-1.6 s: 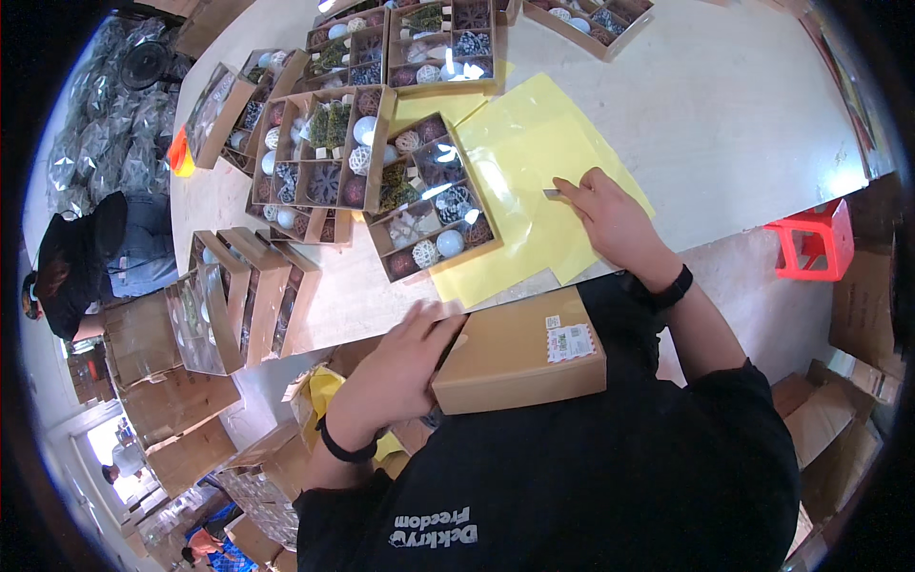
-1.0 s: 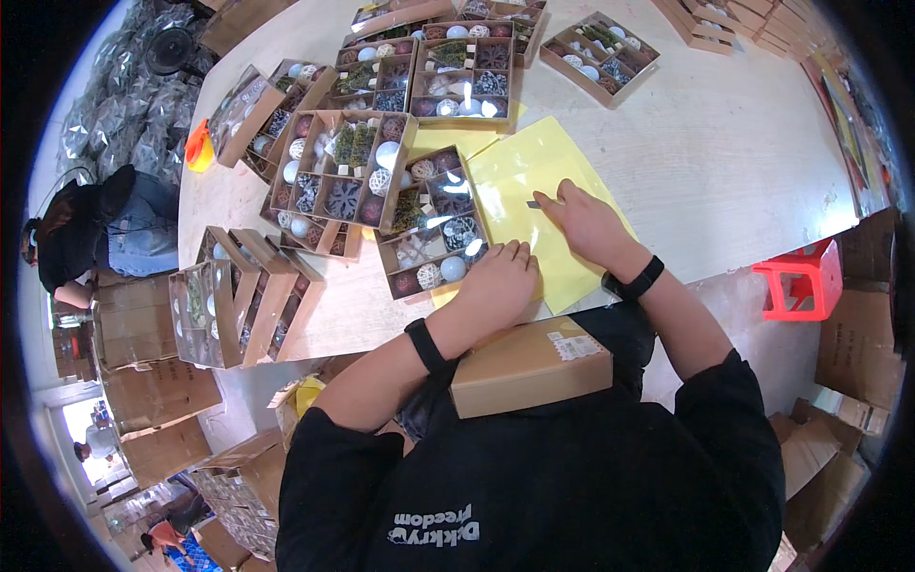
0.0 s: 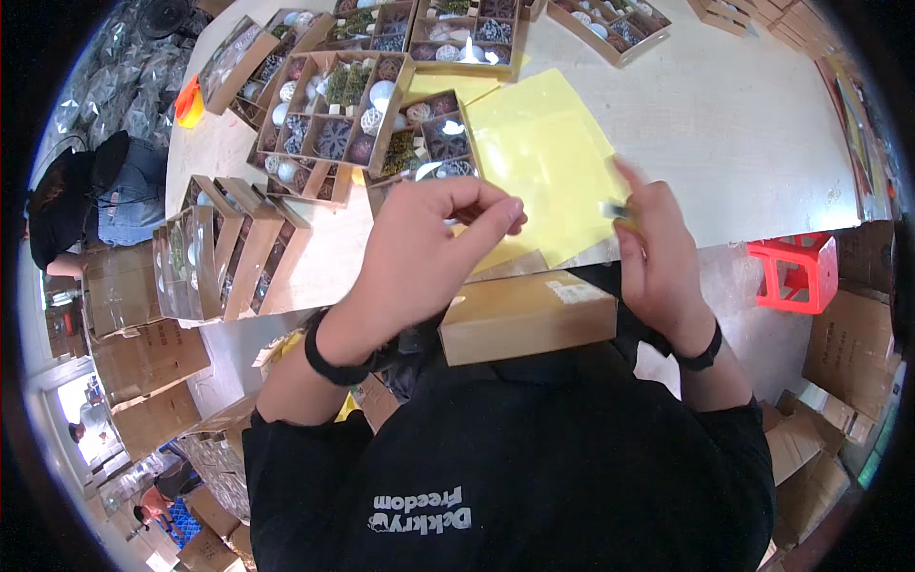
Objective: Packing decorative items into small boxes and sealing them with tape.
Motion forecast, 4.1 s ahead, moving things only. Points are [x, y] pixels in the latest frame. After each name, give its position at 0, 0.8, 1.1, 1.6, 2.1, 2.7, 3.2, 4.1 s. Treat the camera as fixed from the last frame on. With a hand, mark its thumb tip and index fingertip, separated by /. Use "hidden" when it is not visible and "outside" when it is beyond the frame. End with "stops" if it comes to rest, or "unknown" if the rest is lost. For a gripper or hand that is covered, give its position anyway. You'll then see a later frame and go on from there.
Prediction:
cardboard ornament box with clear lid and white label: [526, 317] [526, 330] [525, 332] [517, 323] [516, 318] [523, 316] [445, 229] [290, 57]
small yellow utility knife: [620, 212] [589, 331] [559, 336] [557, 339] [564, 316] [538, 290] [637, 167] [654, 139]
left hand: [513, 215]/[509, 223] [512, 395]/[519, 327] [520, 380]/[515, 312] [517, 374]/[513, 320] [517, 363]/[531, 340] [522, 348]/[532, 318] [381, 226]/[351, 212] [368, 230]/[345, 209]
right hand: [612, 240]/[583, 194] [565, 332]/[567, 317] [539, 315]/[544, 298] [546, 339]/[553, 325] [552, 312]/[564, 303] [544, 304]/[556, 302] [622, 157]/[627, 154] [655, 154]/[662, 150]

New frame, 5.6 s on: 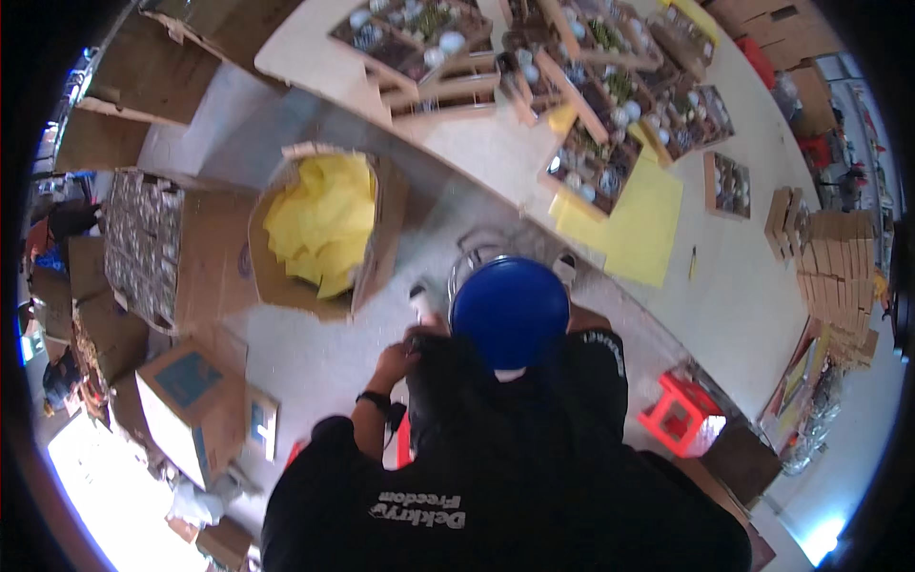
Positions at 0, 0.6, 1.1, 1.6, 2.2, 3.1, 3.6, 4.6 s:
left hand: [418, 349]/[411, 348] [452, 460]/[449, 447] [341, 477]/[331, 464] unknown
right hand: [624, 469]/[628, 468] [662, 529]/[663, 530] [665, 235]/[665, 236] [623, 290]/[620, 292] [556, 347]/[554, 352] [609, 416]/[604, 416] [705, 395]/[698, 399] [788, 240]/[770, 231]

